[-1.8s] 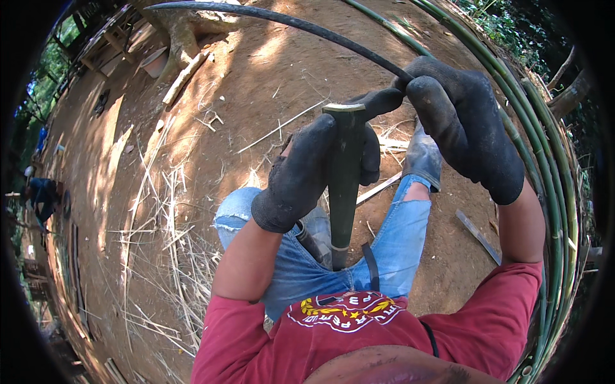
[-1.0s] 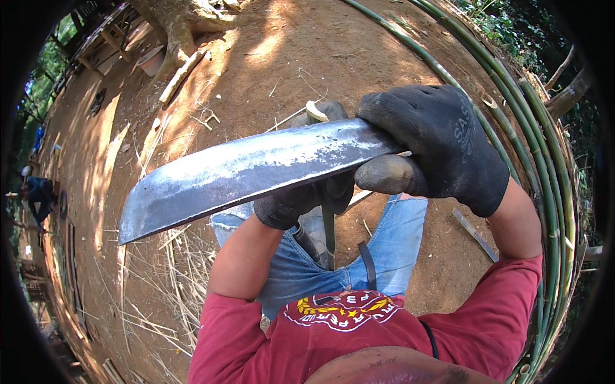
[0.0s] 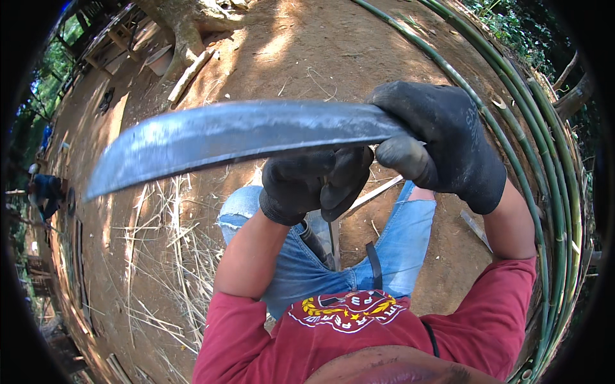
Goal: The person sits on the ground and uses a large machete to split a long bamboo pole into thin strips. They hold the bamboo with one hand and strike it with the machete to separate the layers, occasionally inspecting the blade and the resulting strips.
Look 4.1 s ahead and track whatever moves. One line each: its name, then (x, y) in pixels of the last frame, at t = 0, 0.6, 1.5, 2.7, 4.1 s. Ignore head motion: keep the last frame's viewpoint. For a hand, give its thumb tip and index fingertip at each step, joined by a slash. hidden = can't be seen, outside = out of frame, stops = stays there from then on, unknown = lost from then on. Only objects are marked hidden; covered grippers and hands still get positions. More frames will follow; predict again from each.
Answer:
machete with reddish wooden handle: (288, 128) (297, 177) (292, 140) (346, 84) (374, 178)
split green bamboo slat: (332, 228) (334, 233) (336, 225) (347, 205) (247, 147)
left hand: (320, 148)/(341, 167) (324, 132)/(359, 132) (275, 139)/(354, 134) (372, 139)/(383, 135) (130, 54)/(137, 55)
right hand: (368, 161)/(378, 109) (357, 212)/(357, 115) (359, 161)/(371, 106) (401, 110)/(416, 92) (331, 210)/(333, 196)

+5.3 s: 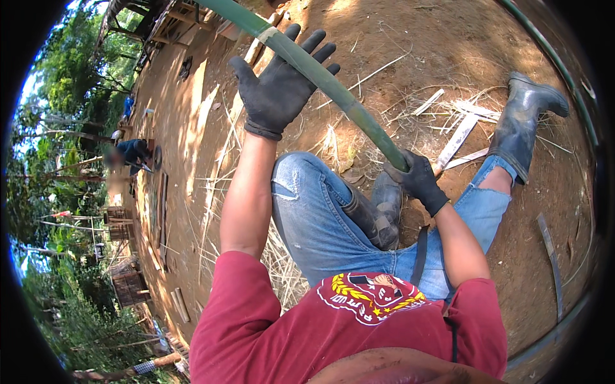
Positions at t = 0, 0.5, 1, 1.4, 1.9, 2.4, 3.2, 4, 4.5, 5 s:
split green bamboo slat: (307, 67) (311, 70) (312, 79) (310, 78) (330, 85) (333, 91) (339, 95) (341, 98) (345, 100) (348, 101)
left hand: (227, 58)/(301, 27) (234, 54)/(309, 32) (254, 50)/(282, 29) (262, 51)/(276, 44) (304, 51)/(299, 48) (302, 51)/(299, 49) (299, 56)/(300, 53) (301, 53)/(298, 57) (303, 61)/(300, 55) (295, 66)/(306, 51)
right hand: (385, 168)/(395, 159) (391, 167)/(399, 157) (391, 181)/(396, 168) (391, 168)/(389, 174) (340, 81)/(350, 63) (473, 33)/(455, 25) (464, 95)/(481, 92) (412, 103)/(417, 105) (382, 115)/(385, 113) (422, 123)/(452, 102)

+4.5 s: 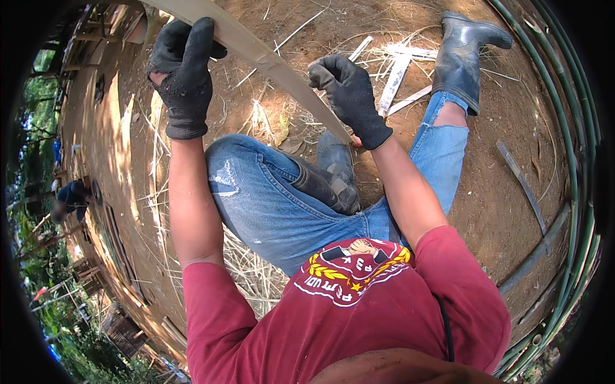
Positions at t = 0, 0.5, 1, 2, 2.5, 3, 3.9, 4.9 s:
split green bamboo slat: (267, 60) (271, 62) (274, 66) (263, 62) (261, 61) (279, 63) (207, 83) (173, 108)
left hand: (209, 27)/(206, 23) (202, 39)/(212, 16) (199, 31)/(201, 15) (194, 39)/(196, 17) (195, 32)/(196, 16) (197, 45)/(214, 21) (56, 136)/(64, 146) (50, 139)/(47, 130)
right hand: (313, 71)/(315, 69) (359, 72)/(388, 45) (341, 118)/(342, 114) (403, 77)/(406, 84) (335, 114)/(339, 109) (371, 93)/(384, 78) (373, 70)/(343, 76) (348, 82)/(360, 94)

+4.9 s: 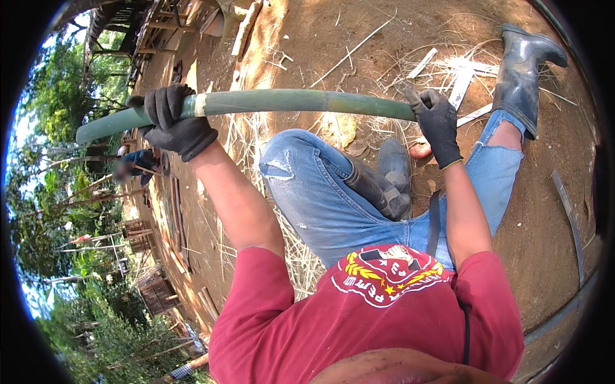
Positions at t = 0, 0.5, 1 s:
split green bamboo slat: (245, 101) (248, 92) (257, 67)
left hand: (132, 110)/(130, 103) (162, 78)/(160, 64) (137, 86)/(149, 46)
right hand: (408, 92)/(421, 105) (373, 143)/(376, 120) (375, 131)/(388, 126)

